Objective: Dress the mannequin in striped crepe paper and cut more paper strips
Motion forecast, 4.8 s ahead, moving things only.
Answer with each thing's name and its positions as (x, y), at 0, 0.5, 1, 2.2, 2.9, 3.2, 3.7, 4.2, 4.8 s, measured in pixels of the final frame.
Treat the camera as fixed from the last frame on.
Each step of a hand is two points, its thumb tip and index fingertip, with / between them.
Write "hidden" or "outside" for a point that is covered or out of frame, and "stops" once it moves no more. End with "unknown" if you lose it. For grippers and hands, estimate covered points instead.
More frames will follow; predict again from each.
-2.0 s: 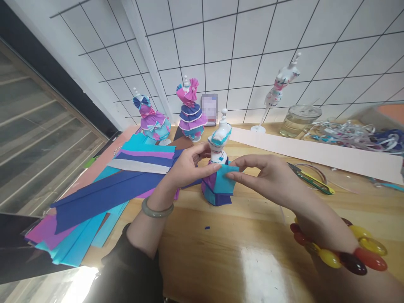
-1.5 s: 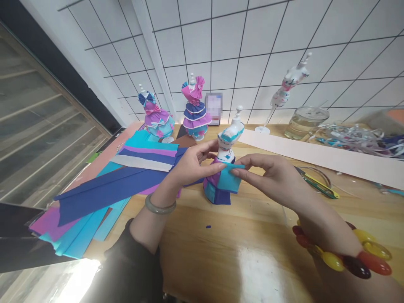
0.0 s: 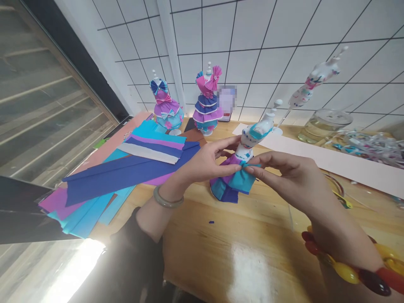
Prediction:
mannequin with striped crepe paper skirt: (237, 162) (238, 163) (237, 159) (239, 162) (237, 161) (237, 170) (241, 179) (241, 179) (234, 175)
light blue crepe paper piece: (243, 178) (241, 178) (235, 176) (235, 176) (232, 173) (233, 170) (241, 180) (241, 182) (230, 173)
left hand: (243, 171)/(254, 136) (245, 173)/(254, 138) (241, 166)/(246, 135) (242, 169)/(247, 135) (240, 165)/(242, 134) (239, 156)/(240, 131) (246, 157)/(242, 137) (243, 156)/(241, 140) (238, 154)/(242, 141)
right hand: (248, 169)/(247, 168) (246, 168)/(249, 166) (245, 169)/(245, 169) (246, 165)/(249, 167) (243, 167)/(252, 165) (258, 154)/(260, 153) (247, 159)/(241, 157) (242, 162)/(242, 164) (255, 149)/(241, 149)

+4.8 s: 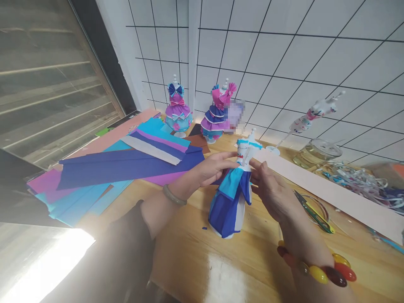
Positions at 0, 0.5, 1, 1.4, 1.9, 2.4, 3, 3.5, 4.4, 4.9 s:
mannequin with striped crepe paper skirt: (235, 185) (224, 176) (222, 176) (221, 176) (221, 175) (218, 168) (212, 161) (211, 163) (211, 162) (233, 179)
light blue crepe paper piece: (231, 183) (219, 171) (218, 169) (218, 170) (217, 168) (214, 162) (208, 155) (207, 157) (206, 157) (225, 181)
left hand: (243, 166)/(247, 155) (234, 157)/(233, 149) (232, 154)/(229, 155) (232, 155)/(229, 156) (230, 152)/(228, 154) (224, 147)/(223, 149) (216, 140)/(215, 143) (217, 143)/(215, 144) (217, 142)/(217, 141) (246, 166)/(247, 150)
right hand: (259, 164)/(244, 162) (234, 188)/(232, 174) (236, 188)/(223, 180) (233, 187)/(222, 181) (237, 190)/(228, 184) (228, 199)/(221, 187) (223, 198)/(217, 198) (217, 204)/(208, 200) (212, 206)/(208, 204) (243, 171)/(241, 159)

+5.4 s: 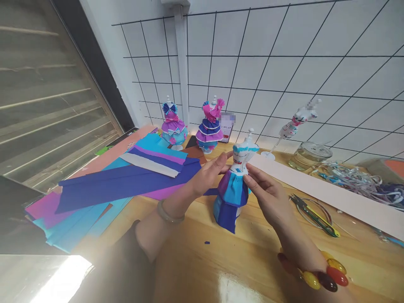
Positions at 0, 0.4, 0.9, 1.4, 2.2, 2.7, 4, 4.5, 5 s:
mannequin with striped crepe paper skirt: (235, 183) (239, 187) (243, 190) (265, 214) (228, 200) (247, 196) (244, 190) (249, 192) (238, 203)
light blue crepe paper piece: (234, 189) (239, 193) (247, 193) hidden hidden hidden hidden hidden hidden
left hand: (227, 152)/(241, 153) (241, 166)/(246, 151) (242, 170)/(247, 154) (246, 170)/(248, 161) (242, 173)/(232, 169) (243, 169)/(238, 160) (237, 180)/(243, 175) (243, 186)/(247, 165) (242, 175)/(231, 176)
right hand: (244, 176)/(243, 164) (243, 178)/(240, 164) (252, 176)/(245, 166) (255, 177)/(245, 187) (235, 187)/(225, 188) (258, 171)/(246, 175) (259, 168)/(246, 166) (263, 167)/(249, 165) (249, 179)/(236, 179)

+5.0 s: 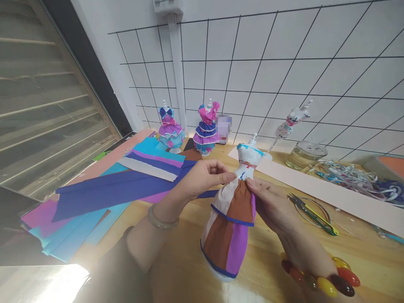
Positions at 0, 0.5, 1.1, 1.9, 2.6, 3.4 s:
mannequin with striped crepe paper skirt: (235, 205) (232, 212) (231, 212) (222, 201) stops
left hand: (238, 177)/(228, 178) (236, 173)/(226, 176) (239, 174)/(236, 177) (226, 166)/(221, 174) (227, 168)/(217, 175) (232, 175)/(228, 176)
right hand: (245, 180)/(233, 180) (243, 180)/(230, 182) (240, 182)/(226, 185) (228, 206)/(221, 194) (234, 209)/(222, 203) (245, 180)/(239, 174)

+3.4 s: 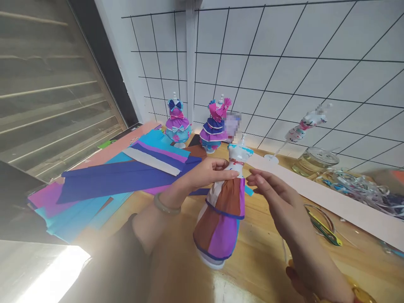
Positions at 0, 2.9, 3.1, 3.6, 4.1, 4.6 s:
mannequin with striped crepe paper skirt: (227, 200) hidden (246, 187) (245, 181) stops
left hand: (241, 174)/(236, 176) (246, 170)/(245, 169) (242, 168)/(242, 166) (246, 177)/(247, 167) (246, 178)/(245, 168) (249, 182)/(245, 171)

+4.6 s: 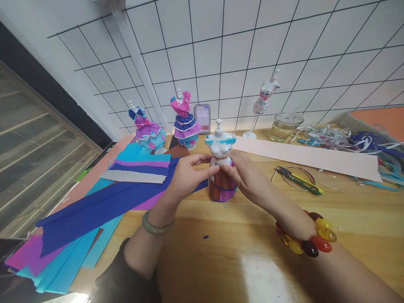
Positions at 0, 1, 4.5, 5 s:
right hand: (222, 167)/(216, 160) (225, 176)/(222, 172) (292, 183)/(290, 176) (285, 185)/(281, 177)

